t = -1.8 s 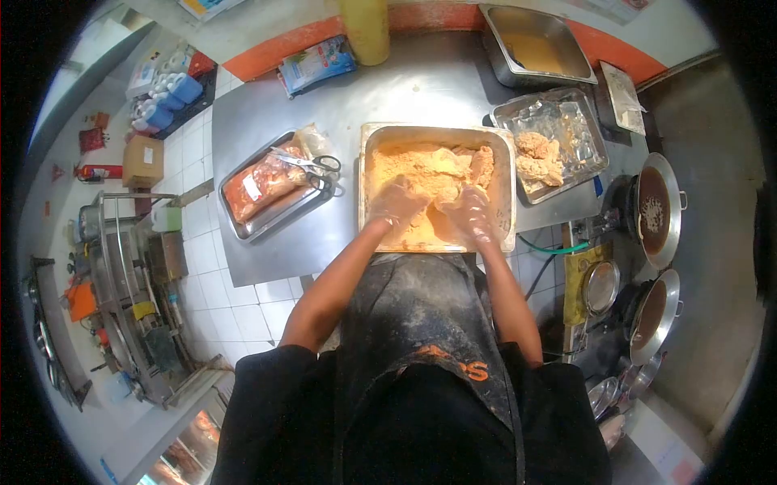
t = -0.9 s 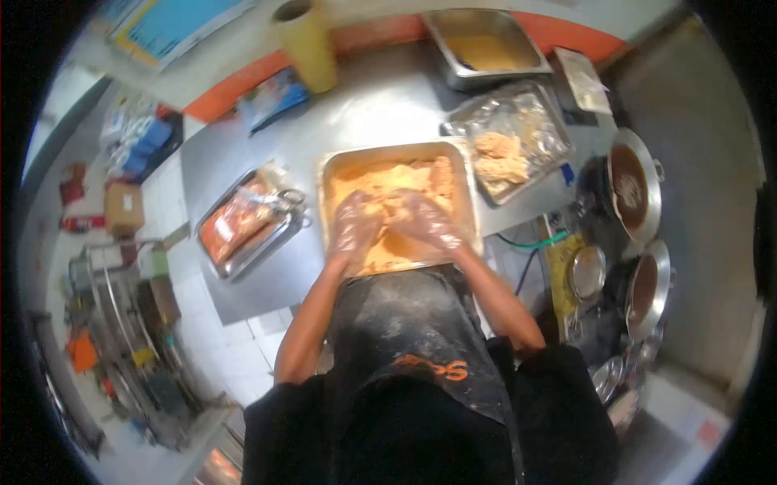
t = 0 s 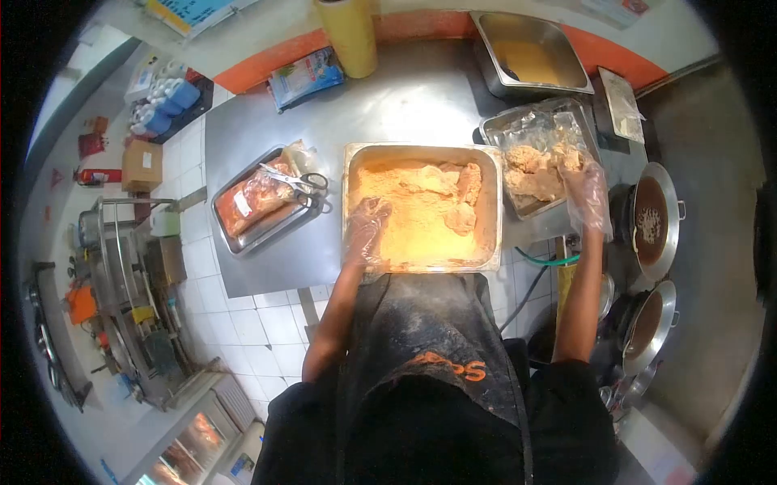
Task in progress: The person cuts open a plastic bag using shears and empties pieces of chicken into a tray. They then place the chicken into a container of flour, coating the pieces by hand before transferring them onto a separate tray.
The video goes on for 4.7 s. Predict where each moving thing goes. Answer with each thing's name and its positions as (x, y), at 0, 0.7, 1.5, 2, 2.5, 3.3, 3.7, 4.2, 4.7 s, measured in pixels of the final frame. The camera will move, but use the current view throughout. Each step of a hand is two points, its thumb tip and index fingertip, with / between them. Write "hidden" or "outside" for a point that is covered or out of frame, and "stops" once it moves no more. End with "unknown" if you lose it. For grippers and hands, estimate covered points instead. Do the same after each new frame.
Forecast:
flour-coated chicken piece: (567, 156) (547, 145) stops
flour-coated chicken piece: (435, 179) (423, 176) (421, 218) (420, 228) (421, 231) (411, 232) (407, 223) (411, 227) (411, 229)
left hand: (388, 206)/(378, 198) (409, 172)/(389, 162) (405, 219)/(402, 195) (409, 225)/(411, 219) (426, 203)/(427, 205) (401, 223)/(388, 202) (399, 201)/(393, 195) (398, 215)/(402, 218) (391, 201)/(402, 209)
right hand: (562, 163)/(576, 151) (424, 181)/(441, 171) (440, 226)/(456, 218) (431, 228)/(441, 218) (422, 215)/(427, 217) (425, 239)/(441, 219) (418, 222)/(438, 197) (431, 224)/(434, 221) (439, 214)/(438, 211)

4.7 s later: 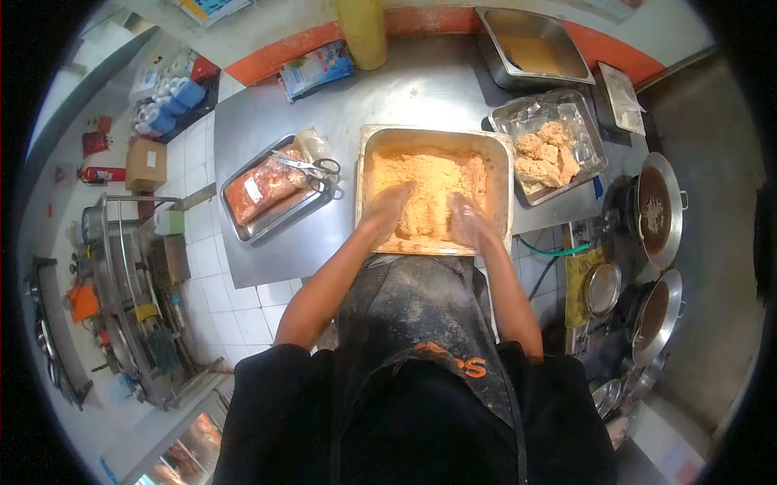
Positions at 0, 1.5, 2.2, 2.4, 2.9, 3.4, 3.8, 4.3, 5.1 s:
flour-coated chicken piece: (424, 212) (424, 212) (432, 209) (438, 209) (438, 208) (441, 203) (439, 208) (425, 211) (428, 215)
left hand: (405, 183)/(415, 192) (423, 200)/(419, 192) (407, 192)/(412, 185) (416, 204)/(421, 189) (419, 202)/(428, 193) (424, 203)/(424, 190) (421, 209)/(424, 191) (419, 197)/(417, 189) (412, 187)/(405, 182)
right hand: (452, 196)/(450, 195) (427, 205)/(444, 211) (444, 192)/(453, 211) (437, 203)/(450, 214) (434, 205)/(445, 215) (432, 199)/(444, 207) (429, 205)/(441, 212) (421, 199)/(429, 203) (431, 205)/(447, 215)

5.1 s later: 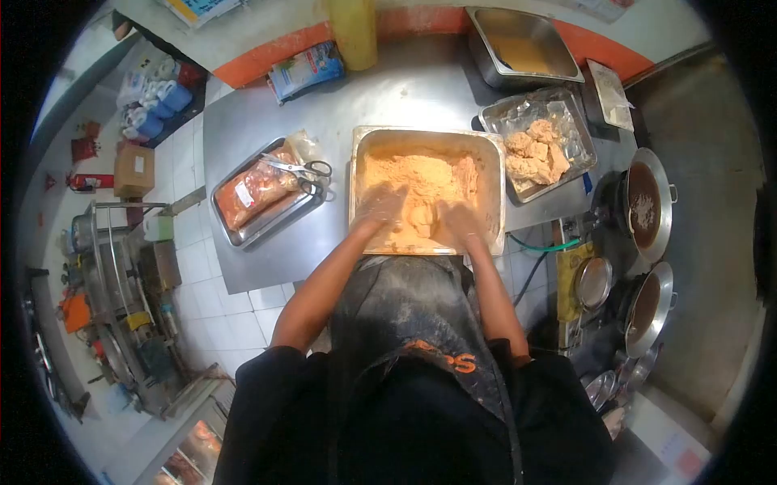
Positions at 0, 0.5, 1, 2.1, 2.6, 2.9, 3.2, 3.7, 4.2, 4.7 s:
flour-coated chicken piece: (420, 215) (415, 212) (429, 210) (422, 198) (427, 217) stops
left hand: (405, 187)/(397, 183) (412, 183)/(412, 182) (421, 188)/(424, 186) (406, 169)/(421, 173) (434, 172)/(442, 174) (420, 166)/(426, 166) (415, 166)/(422, 166) (423, 171)/(429, 174) (417, 187)/(415, 182) (432, 194)/(430, 186)
right hand: (424, 205)/(440, 215) (427, 201)/(438, 211) (449, 186)/(450, 176) (422, 222)/(417, 197) unknown

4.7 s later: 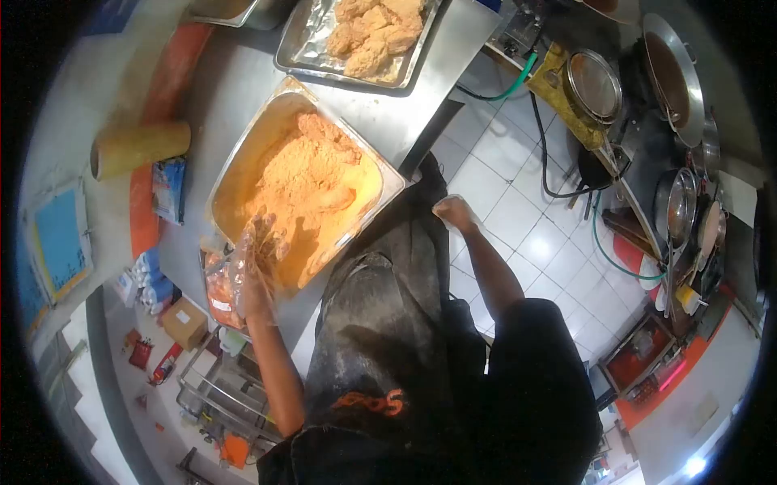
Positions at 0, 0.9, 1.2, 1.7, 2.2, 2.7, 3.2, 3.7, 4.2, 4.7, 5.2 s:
flour-coated chicken piece: (334, 198) (334, 198) (334, 198) (334, 198) (328, 212) (341, 198) (316, 188) (323, 179) (329, 169) (309, 184) (305, 184)
pinkish floured chicken piece: (322, 131) (322, 131) (312, 132) (294, 158) (315, 131) stops
left hand: (250, 237)/(259, 216) (244, 242)/(245, 229) (258, 235)/(254, 228) (260, 231)/(262, 218) (257, 240)/(272, 226) (268, 212)/(285, 204) (256, 206)/(270, 202) (273, 189)/(278, 180) (311, 176)/(304, 164) (253, 205)/(270, 193) (228, 215)/(241, 195)
right hand: (435, 207)/(437, 209) (343, 118)/(342, 104) (286, 173)/(280, 150) (256, 198)/(258, 170) (270, 200)/(278, 177) (301, 208)/(315, 171) (273, 199)/(285, 173) (272, 202)/(282, 164) (285, 186)/(271, 161) (270, 205)/(275, 180) (267, 185)/(281, 161)

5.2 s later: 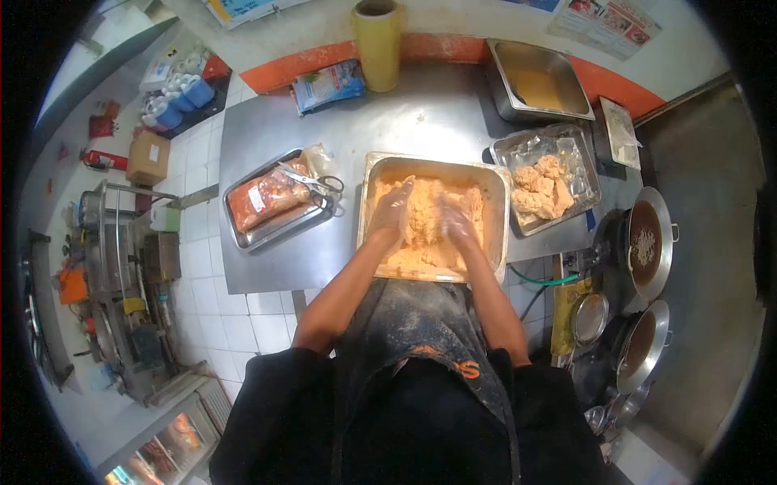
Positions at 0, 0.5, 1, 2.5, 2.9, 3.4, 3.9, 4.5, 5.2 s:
flour-coated chicken piece: (422, 216) (430, 205) (424, 219) (422, 209) (421, 212) (556, 175) (558, 162) (555, 180) (555, 180)
pinkish floured chicken piece: (474, 201) (474, 201) (474, 201) (474, 201) (474, 201) (474, 201) (474, 201) (437, 212) (424, 228)
left hand: (410, 182)/(412, 179) (405, 182)/(409, 189) (418, 207)/(411, 203) (433, 204)/(425, 192) (412, 186)/(415, 178) (406, 200)/(401, 198) (448, 250)/(456, 249) (412, 207)/(413, 193) (417, 214)/(395, 201)
right hand: (438, 198)/(443, 192) (452, 194)/(463, 184) (439, 203)/(445, 201) (429, 224)/(441, 201) (427, 217)/(430, 200) (557, 184)/(561, 169) (538, 163)/(542, 160) (443, 210)/(452, 205) (436, 224)/(458, 199)

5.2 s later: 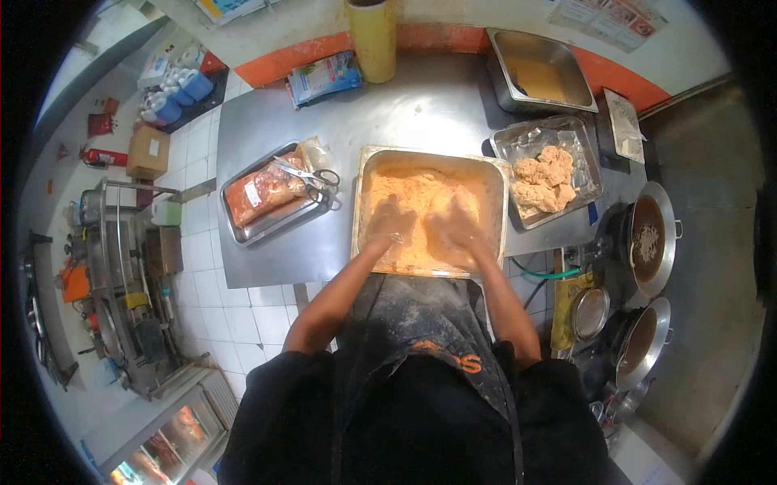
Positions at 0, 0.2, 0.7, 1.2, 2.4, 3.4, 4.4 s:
pinkish floured chicken piece: (421, 221) (421, 222) (425, 215) (431, 214) (412, 187) (420, 213) (425, 246)
left hand: (414, 207)/(392, 194) (423, 198)/(415, 197) (406, 188)/(412, 187) (418, 195)/(415, 189) (407, 165)/(402, 170) (400, 199)/(396, 190) (408, 255)/(394, 250)
right hand: (433, 217)/(456, 192) (422, 204)/(442, 196) (445, 201)/(441, 208) (459, 194)/(451, 199) (415, 170)/(419, 173) (436, 202)/(450, 194) (441, 249)/(444, 250)

